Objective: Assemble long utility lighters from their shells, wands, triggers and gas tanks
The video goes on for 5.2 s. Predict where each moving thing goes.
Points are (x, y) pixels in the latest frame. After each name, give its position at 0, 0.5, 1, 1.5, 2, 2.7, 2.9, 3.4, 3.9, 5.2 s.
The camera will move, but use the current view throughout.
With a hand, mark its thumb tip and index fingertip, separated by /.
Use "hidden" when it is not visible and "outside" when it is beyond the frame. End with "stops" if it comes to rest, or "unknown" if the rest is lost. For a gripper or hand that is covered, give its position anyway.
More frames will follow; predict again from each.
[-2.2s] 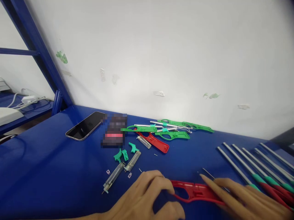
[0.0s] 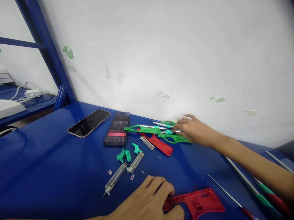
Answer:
red lighter shell half: (194, 202) (194, 202) (196, 202) (198, 213) (194, 213) (191, 196) (190, 196) (195, 205) stops
metal wand with green collar and wires: (172, 131) (177, 130) (212, 139) outside outside (182, 210) (180, 210) (178, 212) (178, 207) (173, 202)
left hand: (173, 207)/(174, 210) (173, 209)/(174, 209) (159, 201)/(181, 196) (171, 202)/(184, 193) (168, 199)/(174, 196) (163, 193)/(168, 188) (162, 196)/(169, 188) (162, 195)/(165, 192) (159, 192)/(166, 183) (153, 191)/(163, 188)
right hand: (178, 131)/(174, 133) (182, 127)/(184, 129) (232, 142)/(221, 140) (207, 202)/(198, 201) (198, 214)/(191, 186) (202, 205)/(196, 191) (202, 206)/(195, 191) (206, 213)/(199, 197) (207, 211)/(202, 197) (209, 211)/(202, 197)

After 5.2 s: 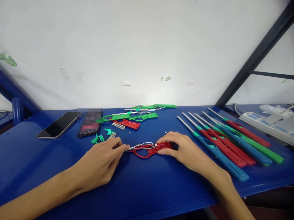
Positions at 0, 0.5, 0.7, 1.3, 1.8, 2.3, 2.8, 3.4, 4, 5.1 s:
red lighter shell half: (150, 150) (149, 149) (149, 149) (149, 150) (149, 149) (149, 152) (149, 163) stops
metal wand with green collar and wires: (127, 149) (126, 150) (126, 149) (126, 149) (126, 150) (126, 152) (122, 161) (124, 161) (118, 162) (118, 162)
left hand: (120, 152)/(130, 150) (123, 152)/(130, 149) (124, 151)/(131, 148) (123, 150)/(130, 152) (123, 151)/(130, 151) (124, 153)/(133, 150) (127, 159)/(132, 157) (125, 160)/(133, 161) (129, 160)/(137, 162) (129, 160)/(134, 162)
right hand: (157, 150)/(156, 145) (157, 149)/(156, 146) (157, 150)/(156, 146) (157, 150)/(155, 146) (157, 150)/(155, 145) (158, 152)/(155, 147) (152, 155)/(154, 158) (150, 159)/(150, 161) (151, 155)/(152, 160) (153, 151)/(156, 159)

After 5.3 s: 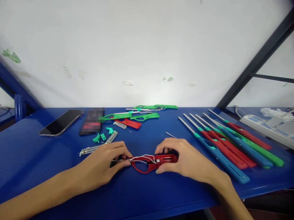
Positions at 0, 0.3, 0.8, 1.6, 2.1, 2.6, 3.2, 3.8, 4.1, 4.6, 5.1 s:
metal wand with green collar and wires: (119, 161) (120, 160) (120, 160) (118, 159) (116, 161) (116, 162) (113, 159) stops
left hand: (130, 159)/(132, 162) (130, 160)/(132, 161) (130, 159)/(133, 160) (129, 160)/(134, 160) (131, 163)/(134, 160) (132, 161)/(134, 161) (118, 139)/(124, 140) (112, 126)/(109, 126) (110, 133)/(104, 133) (110, 138)/(108, 133) (114, 139)/(112, 136)
right hand: (154, 169)/(157, 160) (154, 163)/(153, 157) (154, 163)/(152, 158) (153, 162)/(152, 159) (153, 163)/(152, 161) (153, 162)/(152, 160) (154, 161)/(152, 158) (157, 152)/(158, 146) (158, 151)/(158, 144) (158, 150)/(157, 147) (159, 149)/(157, 148)

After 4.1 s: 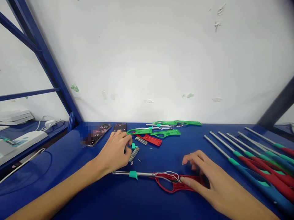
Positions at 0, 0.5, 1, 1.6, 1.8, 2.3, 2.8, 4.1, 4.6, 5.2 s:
clear gas tank: (134, 154) (134, 153) (135, 151) (136, 151) (136, 151) (137, 150) (140, 145) (135, 144) stops
green plastic trigger: (133, 146) (132, 149) (135, 150) (138, 158) (131, 165) stops
left hand: (134, 147)/(129, 146) (133, 152)/(131, 147) (137, 153)/(135, 150) (139, 156)/(137, 152) (139, 155)/(138, 150) (136, 152)/(140, 149) (136, 148)/(145, 145) (139, 138)/(139, 133) (143, 147)/(143, 134) (143, 150)/(145, 133)
right hand: (184, 173)/(183, 165) (184, 173)/(182, 169) (185, 172)/(182, 170) (185, 171)/(183, 171) (186, 170)/(184, 171) (185, 170)/(183, 171) (185, 170)/(184, 172) (186, 169)/(184, 170) stops

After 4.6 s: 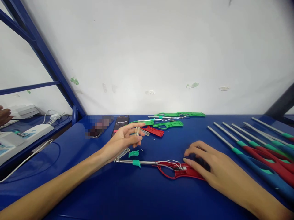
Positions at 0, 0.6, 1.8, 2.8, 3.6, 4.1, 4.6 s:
clear gas tank: (137, 134) (138, 134) (154, 169) (181, 150) (183, 140) (181, 146) (183, 148)
green plastic trigger: (134, 154) (134, 154) (134, 154) (134, 154) (142, 142) (153, 151) (159, 154)
left hand: (145, 137)/(145, 125) (145, 140)/(146, 124) (156, 184)/(167, 158) (143, 142)/(136, 147) (145, 137)/(143, 140) (153, 149)/(151, 151) (155, 154)/(159, 151)
right hand: (188, 157)/(185, 158) (187, 157)/(185, 158) (167, 170)/(152, 164) (180, 153)/(180, 150) (184, 146)/(182, 143) (185, 150)/(179, 149) (178, 163)/(180, 169)

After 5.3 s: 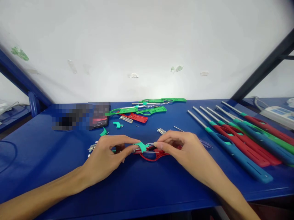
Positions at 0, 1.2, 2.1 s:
metal wand with green collar and wires: (131, 151) (125, 152) (123, 155)
green plastic trigger: (142, 147) (142, 152) (141, 156)
left hand: (138, 147)/(142, 145) (141, 152)/(140, 155) (137, 152)/(139, 153)
right hand: (154, 143)/(157, 151) (152, 150)/(151, 154) (147, 153)/(147, 157)

